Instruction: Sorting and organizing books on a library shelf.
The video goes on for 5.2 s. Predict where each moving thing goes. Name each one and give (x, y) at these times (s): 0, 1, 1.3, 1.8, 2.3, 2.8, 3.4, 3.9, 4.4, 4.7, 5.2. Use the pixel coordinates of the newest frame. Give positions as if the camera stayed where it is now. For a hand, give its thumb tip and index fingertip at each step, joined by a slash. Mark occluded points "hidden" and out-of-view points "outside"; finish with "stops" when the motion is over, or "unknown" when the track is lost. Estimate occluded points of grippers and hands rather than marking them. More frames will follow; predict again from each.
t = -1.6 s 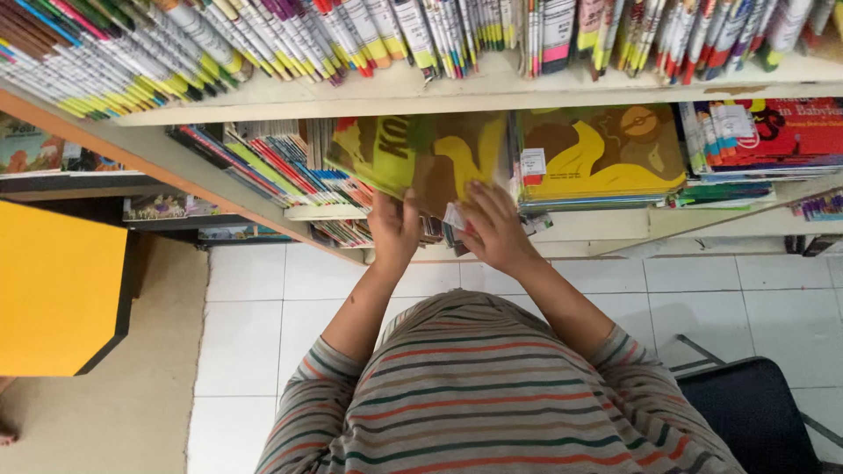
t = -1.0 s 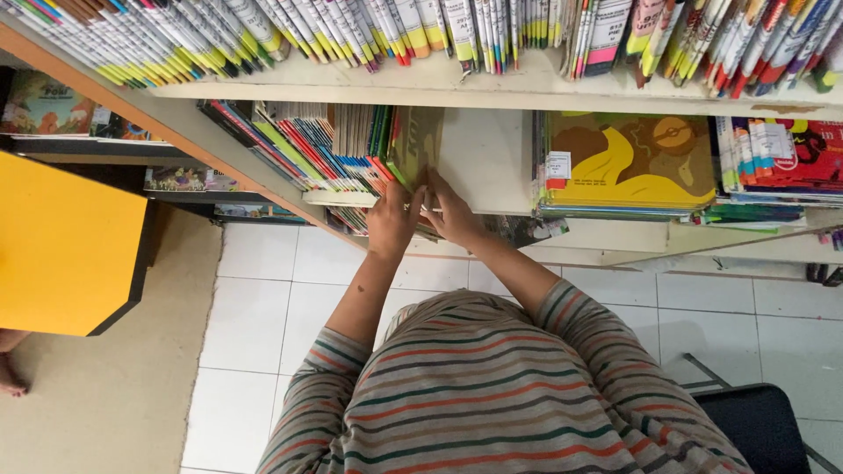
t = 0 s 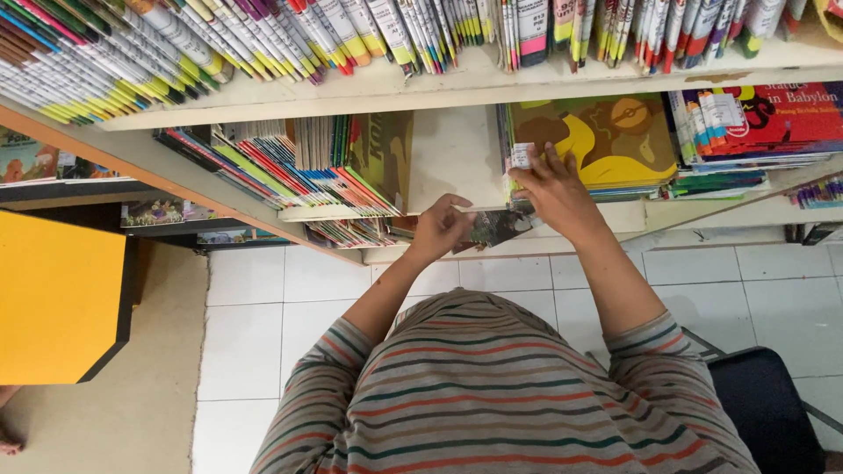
green and yellow Kompos book: (591, 142) (454, 160) (401, 156) (387, 155) (384, 154) (386, 156) (386, 156) hidden hidden hidden hidden
green and yellow Kompos book: hidden (583, 141) (583, 141) (583, 141) (583, 141) (587, 143) (531, 161) (412, 154) (390, 156) stops
left hand: (470, 217)/(469, 206) (439, 187)/(433, 171) (426, 194)/(414, 202) (399, 198)/(381, 206) (397, 196)/(385, 205) (476, 219)/(473, 217) (459, 163)/(457, 163) (434, 189)/(428, 188) (406, 199)/(388, 209) (395, 196)/(382, 206) (449, 209)/(443, 211)
right hand: (515, 192)/(511, 170) (491, 236)/(487, 208) (428, 222)/(432, 184) (395, 219)/(404, 172) (432, 206)/(424, 172) (513, 203)/(510, 177) (469, 239)/(467, 234) (435, 218)/(446, 181) (404, 214)/(407, 177) (396, 213)/(403, 171) (496, 188)/(501, 157)

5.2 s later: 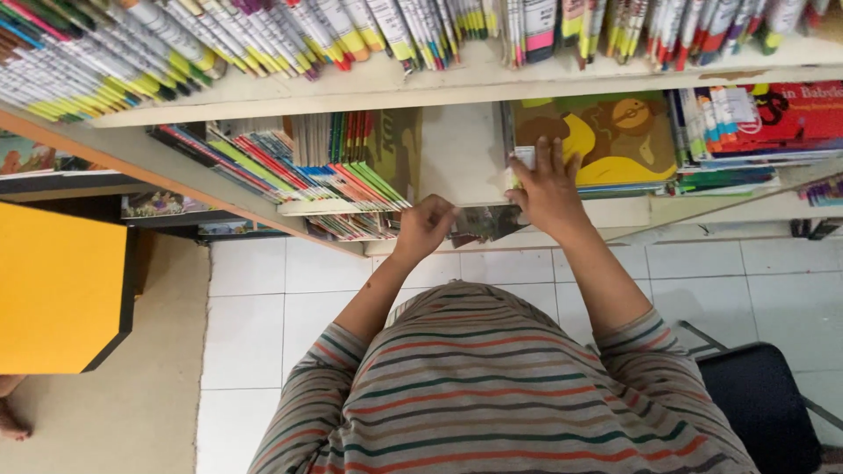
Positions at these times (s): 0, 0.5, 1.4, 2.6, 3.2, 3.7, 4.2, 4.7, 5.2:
green and yellow Kompos book: (593, 140) (594, 158) (422, 157) (399, 159) (399, 159) hidden hidden hidden hidden
purple Badai dan Angin Kencang book: hidden (661, 132) (661, 132) (590, 145) (573, 162) (477, 161) (413, 162) (398, 158) (404, 158)
left hand: (457, 212)/(451, 214) (487, 186)/(500, 194) (441, 201)/(424, 206) (449, 215)/(438, 216) (476, 166)/(492, 180) (456, 192)/(463, 181) (434, 200)/(417, 213) (409, 196)/(391, 207) (472, 216)/(463, 212)
right hand: (505, 190)/(511, 158) (508, 222)/(507, 190) (446, 222)/(452, 181) (514, 196)/(511, 159) (521, 244)/(500, 205) (484, 234)/(478, 200) (434, 223)/(431, 194) (409, 215)/(417, 179) (506, 195)/(512, 158)

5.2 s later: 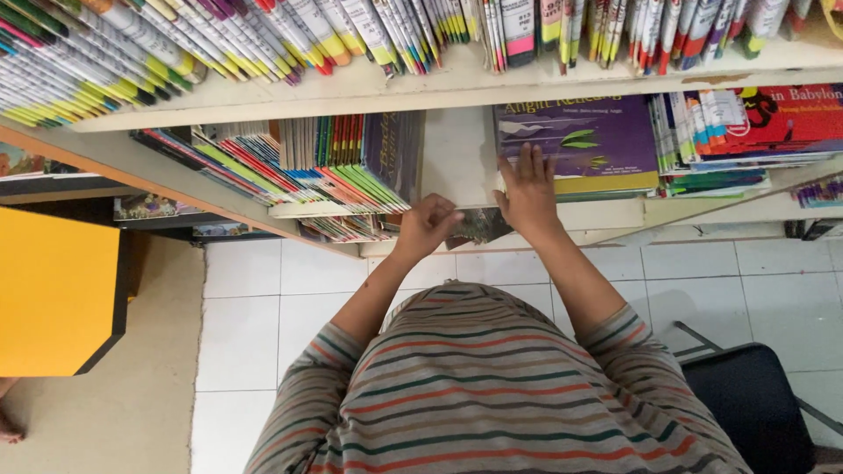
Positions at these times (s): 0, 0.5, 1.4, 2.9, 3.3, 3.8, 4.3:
purple Badai dan Angin Kencang book: (577, 146) (538, 182) (403, 165) (399, 160) (399, 160) hidden hidden
purple Badai dan Angin Kencang book: hidden (583, 143) (583, 143) (581, 148) (554, 169) (440, 159) (407, 156)
left hand: (461, 214)/(452, 211) (469, 172)/(476, 183) (420, 208)/(411, 219) (487, 194)/(490, 191) (482, 173)/(480, 174) (451, 191)/(438, 187) (426, 197)/(401, 204)
right hand: (497, 193)/(501, 156) (478, 249)/(471, 222) (421, 233)/(424, 184) (499, 196)/(507, 180) (494, 247)/(486, 228) (480, 228)/(474, 183) (423, 222)/(426, 175)

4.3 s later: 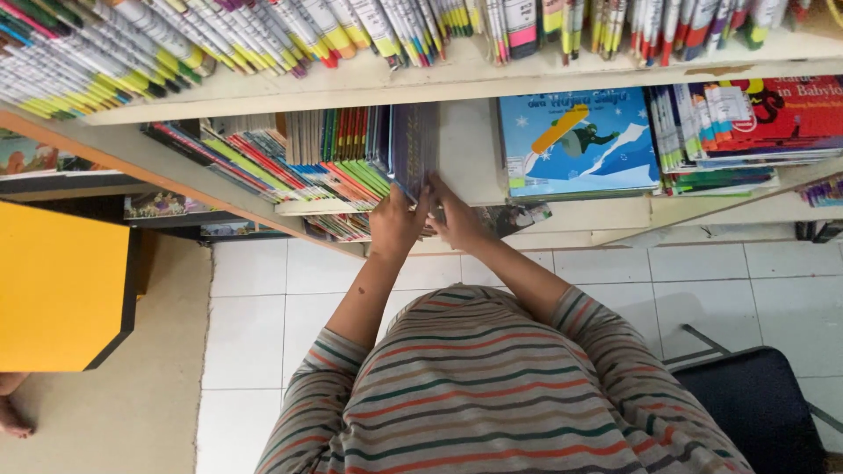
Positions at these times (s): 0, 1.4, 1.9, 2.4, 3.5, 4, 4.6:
blue snowboarder picture book: (578, 141) (565, 149) (530, 170) (436, 146) (411, 151) stops
picture book with red car in snow: hidden hidden (616, 139) (616, 139) (616, 139) (595, 135) (545, 171)
left hand: (432, 193)/(407, 199) (471, 199)/(477, 200) (477, 172)/(477, 182) (464, 181)/(449, 183) (493, 186)/(480, 175) (481, 180)/(475, 176) (480, 170)/(476, 179)
right hand: (428, 219)/(432, 172) (507, 218)/(509, 179) (477, 254)/(485, 224) (462, 212)/(464, 184) (501, 199)/(508, 167) (516, 207)/(501, 177) (464, 279)/(464, 231)

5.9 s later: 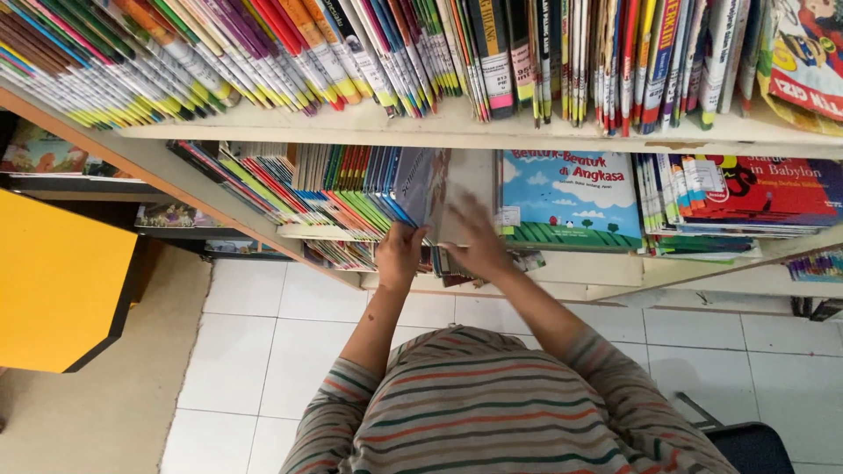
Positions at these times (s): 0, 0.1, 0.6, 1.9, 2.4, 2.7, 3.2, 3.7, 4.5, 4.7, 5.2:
blue Bentuk-Bentuk di Angkasa book: (570, 199) (570, 199) (563, 206) (427, 182) (424, 189) (424, 189) hidden hidden hidden hidden hidden
blue Bentuk-Bentuk di Angkasa book: hidden hidden hidden (563, 190) (561, 196) (552, 218) (452, 191) (430, 189) (428, 186) (428, 186) hidden
blue Bentuk-Bentuk di Angkasa book: hidden hidden hidden hidden hidden (593, 175) (593, 175) (593, 175) (578, 192) (578, 207) (507, 194)
left hand: (429, 229)/(410, 236) (432, 230)/(412, 237) (470, 232)/(485, 245) (425, 230)/(413, 242) (470, 250)/(468, 252) (459, 221)/(485, 245) (451, 230)/(452, 236) (441, 234)/(423, 238) (485, 246)/(483, 246) (483, 230)/(487, 243) (462, 226)/(461, 241)
right hand: (441, 244)/(447, 198) (471, 243)/(488, 188) (502, 269)/(491, 223) (427, 235)/(437, 186) (483, 251)/(490, 207) (487, 277)/(486, 249) (464, 261)/(471, 217) (444, 245)/(448, 206) (512, 252)/(505, 207) (511, 272)/(497, 233) (478, 283)/(478, 240)

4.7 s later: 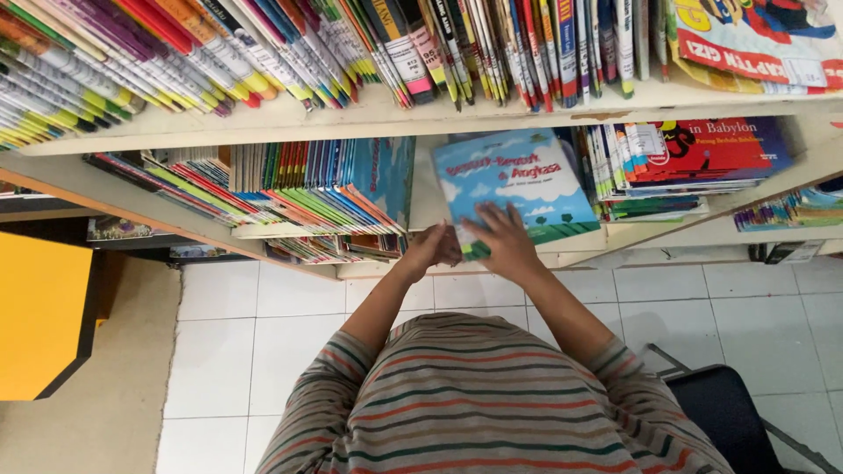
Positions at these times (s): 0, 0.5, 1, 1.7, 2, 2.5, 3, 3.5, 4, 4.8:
blue Bentuk-Bentuk di Angkasa book: (514, 192) (428, 190) (385, 182) (383, 176) (383, 176) (383, 176) hidden hidden hidden hidden
dark Kembang Api di Langit book: hidden (524, 173) (524, 173) (520, 170) (519, 185) (455, 199) (400, 179) (393, 174) (388, 177) hidden
dark Kembang Api di Langit book: hidden hidden hidden hidden hidden (523, 176) (523, 176) (523, 176) (530, 195) (420, 181)
left hand: (444, 218)/(452, 230) (418, 218)/(420, 233) (416, 227)/(394, 236) (431, 232)/(424, 234) (449, 229)/(455, 236) (432, 225)/(434, 238) (423, 228)/(403, 234) (407, 221)/(394, 230) (445, 218)/(454, 227) (431, 228)/(421, 233)
right hand: (477, 257)/(458, 220) (441, 273)/(435, 230) (409, 239)/(406, 199) (475, 222)/(461, 185) (486, 249)/(464, 214) (443, 298)/(442, 253) (419, 238)/(415, 192) (445, 236)/(435, 176) (486, 258)/(466, 221) (431, 241)/(429, 202)

